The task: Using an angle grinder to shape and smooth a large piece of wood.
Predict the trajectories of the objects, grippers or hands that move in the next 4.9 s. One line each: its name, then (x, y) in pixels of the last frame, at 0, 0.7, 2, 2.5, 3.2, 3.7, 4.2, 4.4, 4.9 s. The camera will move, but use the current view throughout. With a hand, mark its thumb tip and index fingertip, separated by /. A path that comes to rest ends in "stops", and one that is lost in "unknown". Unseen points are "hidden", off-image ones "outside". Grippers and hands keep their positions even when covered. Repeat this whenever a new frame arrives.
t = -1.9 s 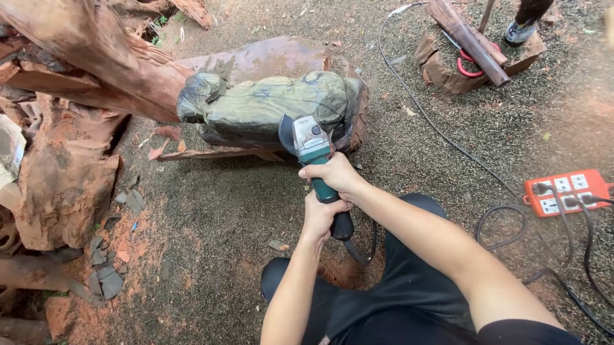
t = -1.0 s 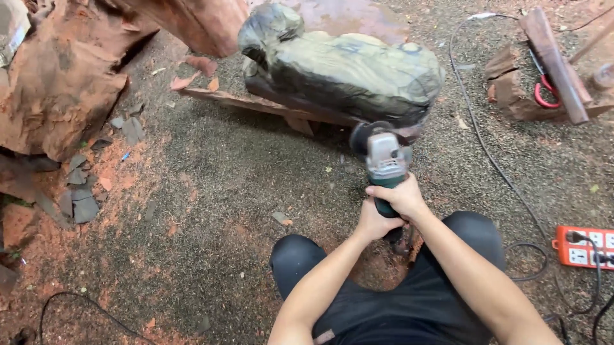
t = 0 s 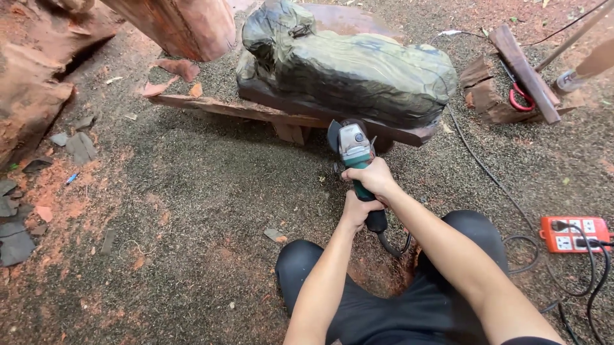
teal angle grinder: (358, 168) (366, 165) (370, 162) (379, 159) (380, 162) (381, 162) (376, 161) (378, 160) (384, 155)
left hand: (386, 208)/(380, 194) (390, 208)/(384, 193) (397, 203)/(389, 187) (400, 202)/(391, 185) (402, 204)/(392, 187) (407, 203)/(396, 186) (404, 204)/(395, 187) (404, 204)/(396, 187) (408, 198)/(396, 179)
right hand: (339, 177)/(352, 172) (346, 173)/(358, 169) (352, 171)/(363, 164) (358, 169)/(369, 162) (361, 172)/(372, 164) (361, 171)/(372, 165) (356, 169)/(367, 164) (358, 169)/(370, 164) (362, 166)/(373, 157)

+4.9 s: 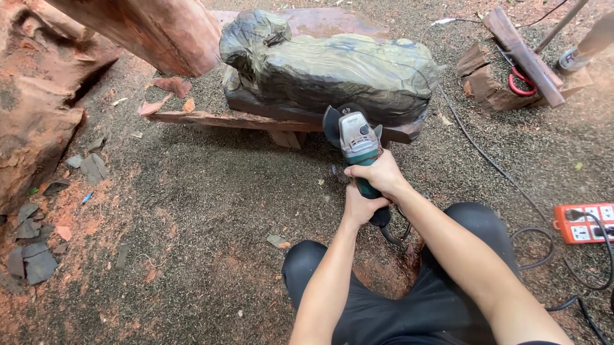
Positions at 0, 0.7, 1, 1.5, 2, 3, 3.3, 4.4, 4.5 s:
left hand: (393, 201)/(380, 183) (391, 202)/(379, 185) (393, 206)/(383, 189) (394, 207)/(385, 191) (387, 209)/(379, 191) (382, 209)/(374, 196) (384, 211)/(376, 197) (389, 213)/(381, 197) (389, 214)/(382, 196)

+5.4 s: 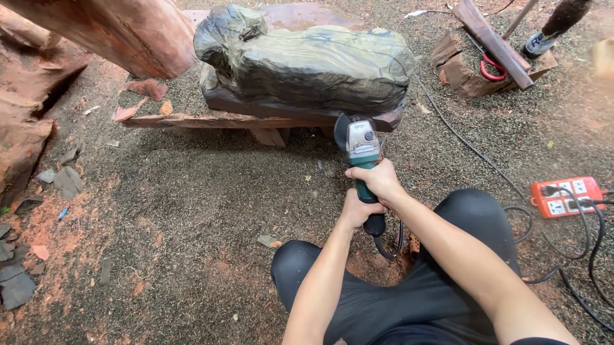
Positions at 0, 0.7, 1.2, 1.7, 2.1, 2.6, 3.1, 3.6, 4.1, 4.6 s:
teal angle grinder: (365, 168) (386, 174) (497, 163) (531, 145) (507, 130) (390, 165) (337, 153) (340, 150) (345, 143) (353, 138)
dark greenish carved wood piece: (304, 69) (304, 69) (304, 69) (308, 72) (309, 57) (313, 66) stops
left hand: (388, 212)/(380, 197) (401, 217)/(394, 201) (269, 111)/(244, 118) (251, 47)/(207, 66) (251, 56)/(235, 54) (416, 204)/(392, 170) (375, 194)/(358, 167) (374, 196)/(358, 168) (372, 188)/(365, 172) (379, 181)/(368, 167)
right hand: (342, 175)/(355, 170) (364, 178)/(378, 170) (501, 169)/(489, 137) (539, 151)/(521, 126) (503, 141)/(507, 106) (374, 195)/(391, 171) (319, 167)/(332, 151) (319, 161)/(331, 149) (324, 149)/(335, 143) (336, 134)/(344, 138)

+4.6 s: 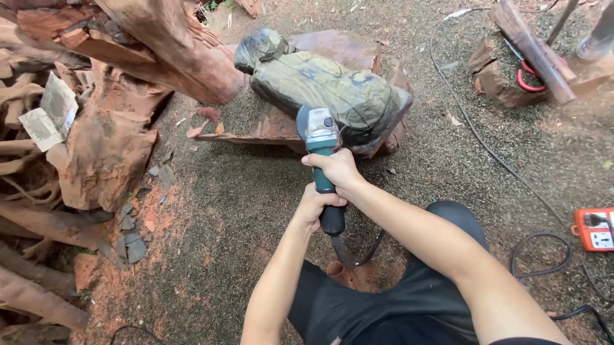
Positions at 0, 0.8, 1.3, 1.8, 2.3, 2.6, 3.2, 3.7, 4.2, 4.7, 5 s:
teal angle grinder: (323, 163) (327, 161) (332, 170) (335, 168) (332, 168) (330, 166) (324, 170) (325, 168) (327, 168) (321, 169) (322, 167)
left hand: (345, 204)/(340, 189) (347, 206)/(341, 191) (358, 213)/(351, 195) (354, 213)/(348, 196) (353, 212)/(346, 197) (355, 212)/(346, 194) (348, 216)/(340, 199) stops
right hand: (303, 161)/(316, 163) (305, 159)/(318, 160) (308, 181)/(324, 169) (311, 176)/(326, 165) (308, 176)/(321, 168) (308, 175)/(321, 165) (300, 177)/(313, 169) (301, 175)/(315, 167) (303, 173)/(317, 166) (296, 176)/(311, 167) (297, 173)/(312, 166)

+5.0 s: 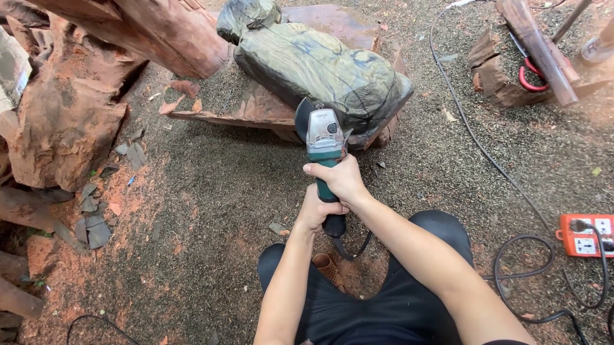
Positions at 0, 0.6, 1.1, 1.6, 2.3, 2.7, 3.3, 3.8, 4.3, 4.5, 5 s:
teal angle grinder: (326, 163) (332, 155) (334, 161) (338, 158) (349, 154) (352, 163) (341, 173) (311, 179) (310, 178) (311, 177) (304, 170)
left hand: (349, 215)/(344, 195) (353, 211)/(349, 189) (356, 212)/(350, 195) (357, 211)/(352, 191) (365, 210)/(360, 190) (370, 211)/(363, 192) (360, 217)/(354, 199) (341, 218)/(334, 198) (343, 218)/(333, 186) (341, 219)/(333, 188) (332, 213)/(328, 188)
right hand: (300, 169)/(315, 161) (306, 161)/(322, 157) (308, 168)/(324, 162) (312, 165)/(327, 159) (327, 157)/(339, 156) (325, 169)/(339, 158) (315, 182)/(329, 166) (290, 193)/(307, 179) (286, 189)/(308, 171) (285, 189)/(307, 171) (278, 182)/(298, 167)

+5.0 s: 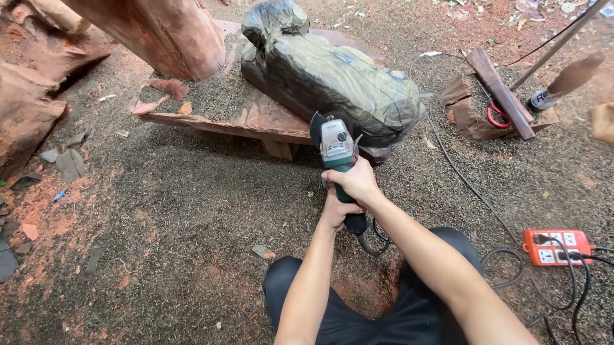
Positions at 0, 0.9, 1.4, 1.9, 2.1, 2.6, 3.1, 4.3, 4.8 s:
teal angle grinder: (341, 169) (337, 151) (346, 146) (346, 149) (342, 157) (358, 167) (370, 169) (394, 176) (382, 183)
left hand: (365, 213)/(360, 189) (357, 200)/(353, 180) (362, 192)/(358, 173) (359, 198)/(356, 178) (366, 201)/(362, 181) (377, 213)/(374, 192) (390, 213)/(382, 192) (405, 218)/(396, 199) (400, 220)/(388, 205)
right hand: (319, 178)/(335, 166) (314, 161)/(328, 155) (319, 153)/(336, 146) (319, 154)/(337, 149) (320, 164)/(337, 156) (336, 173)/(352, 163) (351, 177)/(362, 169) (376, 186)/(385, 170) (368, 193)/(374, 175)

